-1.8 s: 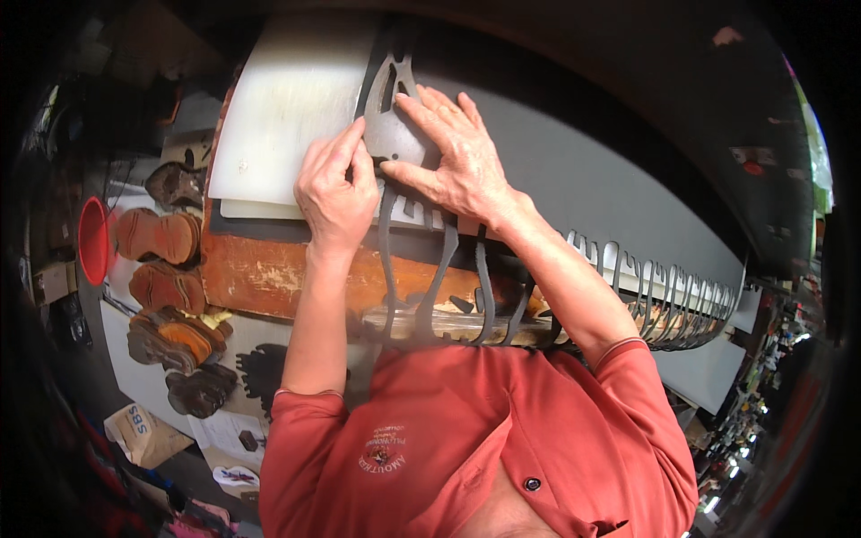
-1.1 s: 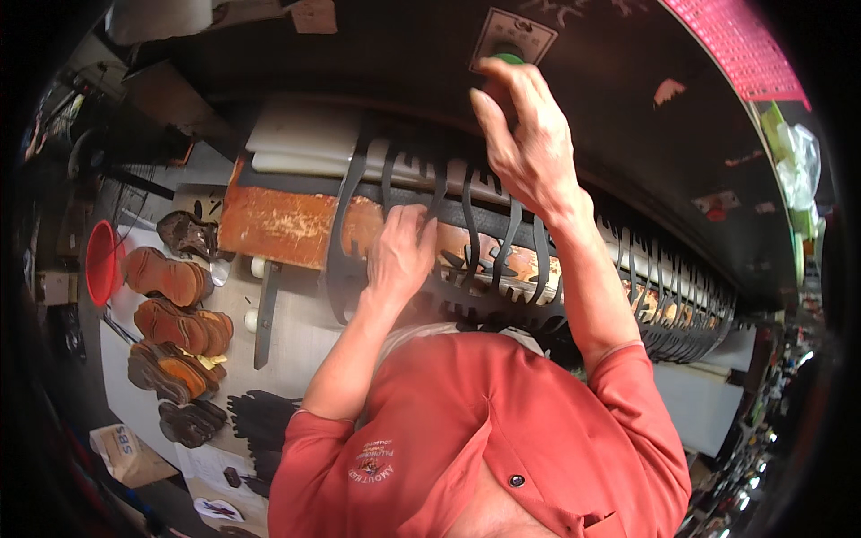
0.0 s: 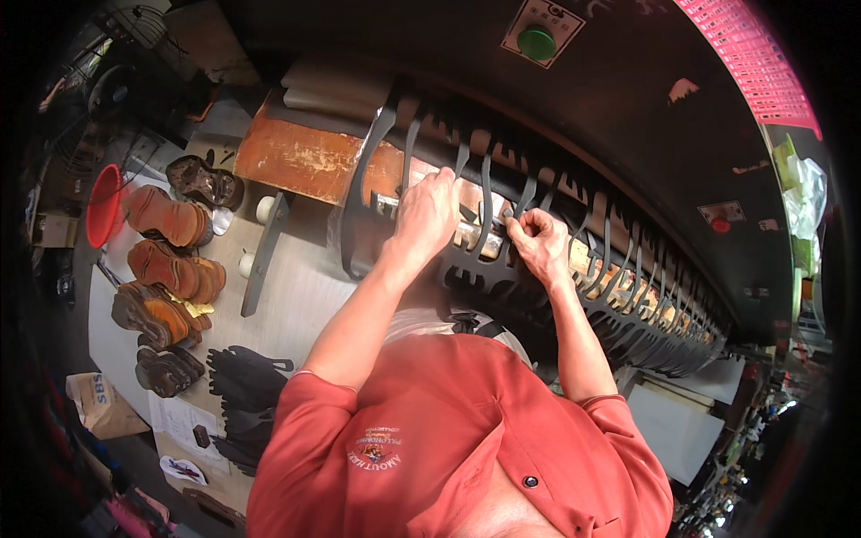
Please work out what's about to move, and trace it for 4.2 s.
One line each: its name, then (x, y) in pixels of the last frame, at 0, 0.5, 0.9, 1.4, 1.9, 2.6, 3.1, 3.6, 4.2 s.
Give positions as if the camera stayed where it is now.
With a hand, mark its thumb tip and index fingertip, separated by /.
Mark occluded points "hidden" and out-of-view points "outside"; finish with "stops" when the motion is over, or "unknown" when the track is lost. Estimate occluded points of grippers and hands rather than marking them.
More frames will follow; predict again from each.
metal cutting die: hidden (426, 104) (425, 111) (512, 92) (544, 110) (606, 136) (521, 155) (523, 154) (465, 110)
black leather cutout: hidden hidden hidden (439, 119) (451, 103) (299, 84) (281, 151) (253, 350) (249, 324)
large black leather sheet: (552, 188) (511, 118) stops
worn orange sliding press table: (307, 161) (297, 176) (307, 166) stops
left hand: (456, 184)/(446, 186) (445, 218)/(444, 212) (388, 131)/(396, 102) (393, 138)/(401, 118) (438, 117)/(435, 117) (300, 105)/(309, 106) (262, 179)/(269, 164) (223, 341)/(226, 326) (458, 181)/(451, 134)
right hand: (509, 222)/(523, 235) (517, 186)/(531, 190) (401, 146)/(405, 102) (538, 89)/(514, 71) (596, 135)/(563, 103) (660, 185)/(630, 139) (507, 185)/(533, 143) (508, 181)/(533, 143) (500, 131)/(469, 108)

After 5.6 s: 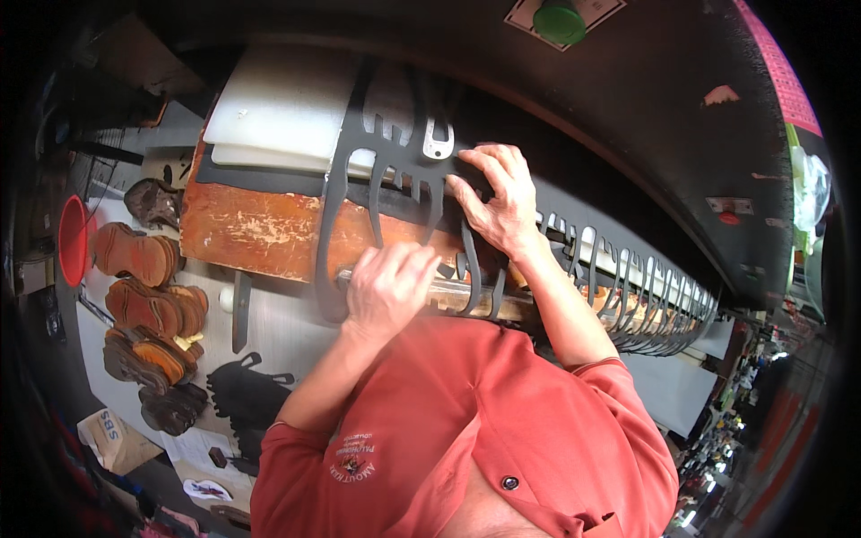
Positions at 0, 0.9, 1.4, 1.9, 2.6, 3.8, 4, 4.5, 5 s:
metal cutting die: (437, 124) (437, 124) (437, 124) (437, 124) (433, 158) (490, 275) (488, 272) (488, 294) (512, 276)
black leather cutout: hidden hidden hidden hidden hidden (468, 214) (460, 202) (395, 185) (232, 374)
large black leather sheet: (565, 202) (579, 183) (587, 188) (553, 205) (573, 264) stops
worn orange sliding press table: (260, 231) (277, 146) (282, 143) (258, 227) (244, 304) stops
white plastic cutting board: (282, 114) hidden hidden (280, 110) (265, 158) stops
left hand: (429, 262)/(429, 251) (446, 169)/(441, 165) (444, 177)/(444, 160) (423, 274)/(426, 254) (371, 178)/(373, 149) (426, 242)/(454, 220) (442, 249)/(440, 229) (343, 192)/(361, 205) (201, 354)/(208, 350)
right hand: (455, 181)/(464, 157) (499, 173)/(504, 175) (492, 173)/(498, 176) (497, 248)/(502, 250) (409, 135)/(455, 93) (448, 283)/(525, 244) (452, 282)/(524, 244) (448, 308)/(517, 280) (464, 307)/(562, 228)

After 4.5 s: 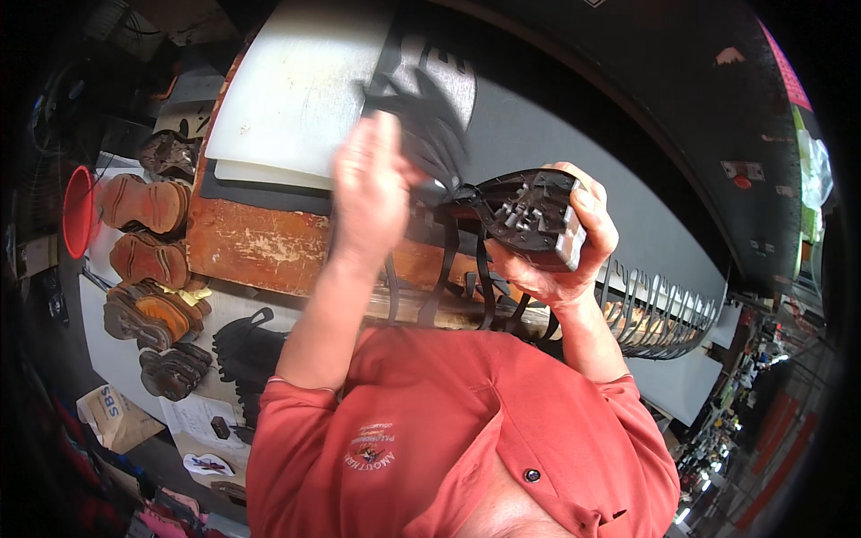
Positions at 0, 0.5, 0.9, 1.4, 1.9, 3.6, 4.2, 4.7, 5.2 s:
metal cutting die: (531, 215) (557, 194) (505, 136) (497, 149) (496, 138) hidden (504, 138) (498, 126) (557, 120)
black leather cutout: (424, 132) (238, 337) (244, 349) stops
large black leather sheet: (579, 148) (579, 148) (579, 148) (579, 148) (579, 148) (585, 241) (586, 211) (634, 217) (634, 217)
worn orange sliding press table: (262, 245) (262, 245) (262, 245) (262, 245) (262, 245) (273, 197) (271, 220) (276, 247) (276, 247)
left hand: (382, 117)/(400, 130) (208, 308)/(216, 304) (216, 309)/(223, 325) (450, 184)/(464, 148) (449, 181)/(462, 148) (490, 266)/(496, 255) (487, 290)/(491, 280) (462, 144)/(476, 109) (471, 159)/(481, 127)
right hand: (485, 239)/(567, 190) (505, 233)/(605, 145) (522, 171)/(482, 156) (486, 211)/(514, 146) (487, 190)/(502, 141) (507, 249)/(516, 256) (517, 257)/(523, 263) (468, 161)/(491, 120) (578, 131)/(568, 100)

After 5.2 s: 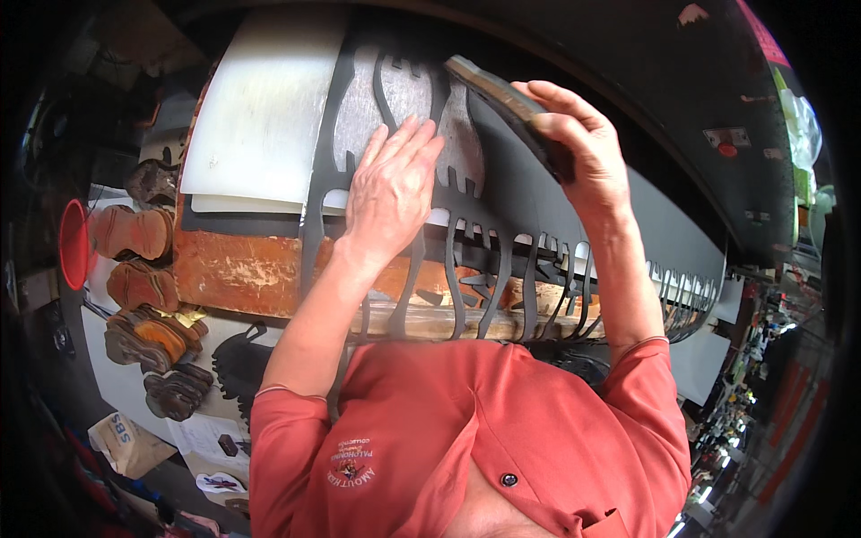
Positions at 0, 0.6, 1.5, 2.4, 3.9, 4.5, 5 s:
metal cutting die: (515, 114) (512, 169) (569, 218) (536, 176) (503, 141) (504, 152) hidden
black leather cutout: hidden (501, 176) (212, 169) (246, 378) stops
large black leather sheet: (545, 195) (545, 195) (545, 195) (545, 195) (545, 195) (545, 195) (605, 280)
white plastic cutting board: (258, 114) (258, 114) (258, 114) (258, 114) (258, 114) (255, 127) (245, 153)
left hand: (432, 165)/(439, 131) (501, 196)/(501, 150) (168, 194)/(175, 176) (200, 281)/(206, 273) (497, 223)/(498, 180) (450, 306)/(451, 293) (435, 288)/(432, 292)
right hand: (536, 123)/(524, 92) (548, 167)/(520, 141) (647, 273)/(621, 212) (517, 207)/(555, 167) (533, 152)/(515, 121) (527, 213)/(534, 204) (521, 235)/(526, 234)

